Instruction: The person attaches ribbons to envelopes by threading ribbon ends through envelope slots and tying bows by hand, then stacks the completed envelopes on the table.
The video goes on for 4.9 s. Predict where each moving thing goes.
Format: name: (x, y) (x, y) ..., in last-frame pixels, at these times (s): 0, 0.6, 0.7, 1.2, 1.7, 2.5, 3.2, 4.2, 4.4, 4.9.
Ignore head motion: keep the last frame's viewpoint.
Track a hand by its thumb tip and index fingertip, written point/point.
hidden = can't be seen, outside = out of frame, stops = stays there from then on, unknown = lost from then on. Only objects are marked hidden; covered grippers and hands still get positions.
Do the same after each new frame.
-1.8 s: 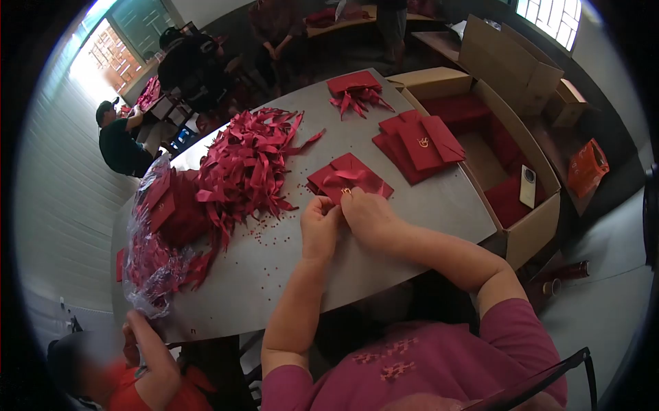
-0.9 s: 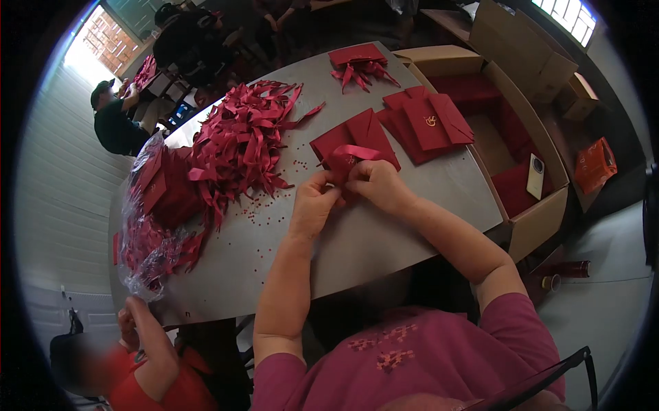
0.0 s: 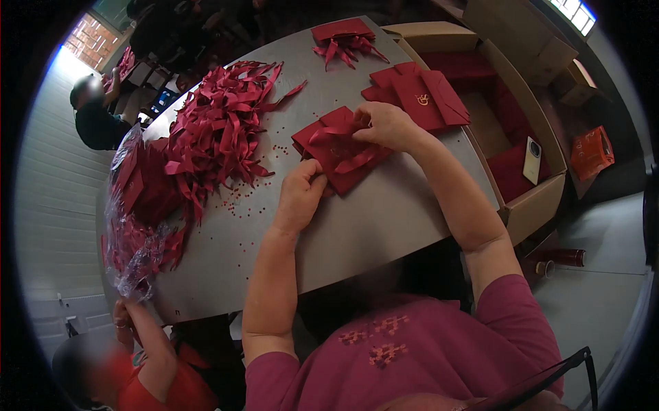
red satin ribbon: (338, 134) (344, 125) (341, 125) (333, 138) (328, 132) (328, 134) (334, 127) (328, 121) (330, 121) (325, 132)
left hand: (324, 177)/(330, 176) (324, 181)/(325, 179) (323, 180)/(324, 178) (322, 182)/(318, 179) (290, 170)/(288, 168) (329, 176)/(330, 181) (308, 162)/(308, 160) (309, 150)/(312, 147) (311, 145)/(312, 143) (303, 156)/(299, 157)
right hand: (358, 134)/(361, 124) (351, 113)/(351, 111) (347, 116)/(347, 113) (360, 107)/(361, 103) (349, 124)/(343, 111) (346, 127)/(340, 115) (352, 121)/(341, 106) (352, 114)/(340, 103) stops

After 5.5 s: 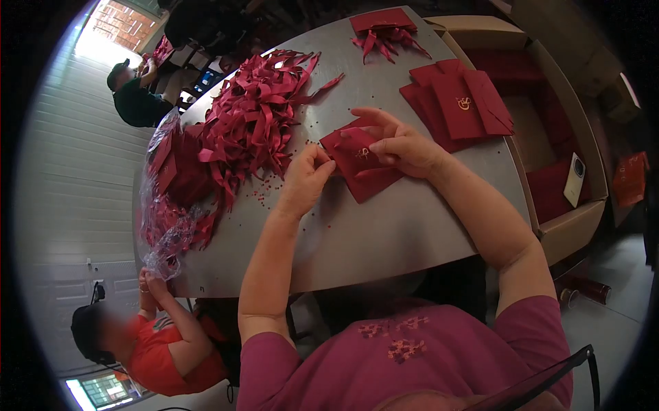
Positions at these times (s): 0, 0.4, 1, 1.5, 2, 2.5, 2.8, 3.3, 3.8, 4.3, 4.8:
red paper envelope with gold logo: (364, 157) (364, 157) (365, 159) (365, 161) (365, 163) (364, 162) (369, 162) (368, 163) (369, 156) (371, 155) (384, 145)
red satin ribbon: (352, 137) (349, 143) (353, 146) (349, 155) (317, 182) (318, 186) (331, 193) (330, 204) (329, 203) (327, 192) (337, 184)
left hand: (331, 163)/(328, 163) (333, 158)/(338, 141) (327, 159)/(327, 151) (318, 169)/(316, 171) (286, 190)/(284, 190) (287, 182)/(289, 174) (331, 160)/(341, 153) (337, 165)/(335, 163) (330, 172)/(326, 165) (320, 155)/(323, 150) (338, 151)/(337, 130)
right hand: (374, 147)/(354, 113) (378, 158)/(349, 132) (374, 149)/(354, 125) (374, 125)/(357, 118) (380, 110)/(363, 127) (367, 129)/(359, 136) (366, 137)/(361, 142) (363, 141)/(358, 143) (352, 176)/(348, 160) (358, 170)/(353, 154) (360, 155)/(359, 143)

